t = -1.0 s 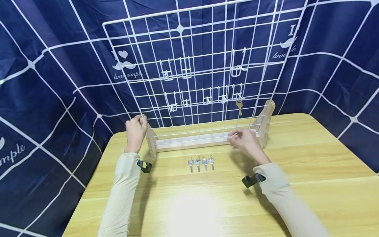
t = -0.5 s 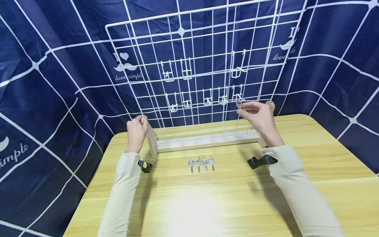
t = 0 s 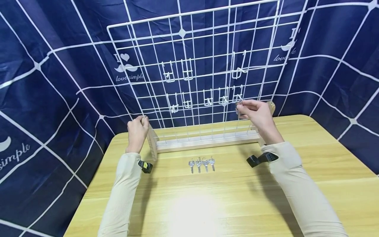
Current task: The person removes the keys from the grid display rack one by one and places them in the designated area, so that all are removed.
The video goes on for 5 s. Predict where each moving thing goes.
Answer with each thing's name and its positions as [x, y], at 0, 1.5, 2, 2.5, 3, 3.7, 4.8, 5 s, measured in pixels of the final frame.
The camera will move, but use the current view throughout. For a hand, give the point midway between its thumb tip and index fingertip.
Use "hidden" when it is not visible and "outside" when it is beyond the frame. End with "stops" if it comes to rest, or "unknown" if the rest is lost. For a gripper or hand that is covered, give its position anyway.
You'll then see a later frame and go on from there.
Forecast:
small metal key: [239, 109] [244, 110] [238, 122] [232, 137] [228, 147] [224, 157] [220, 162] [220, 162]
right hand: [244, 105] [251, 105] [246, 115] [240, 131] [235, 142] [229, 151] [226, 157] [226, 158]

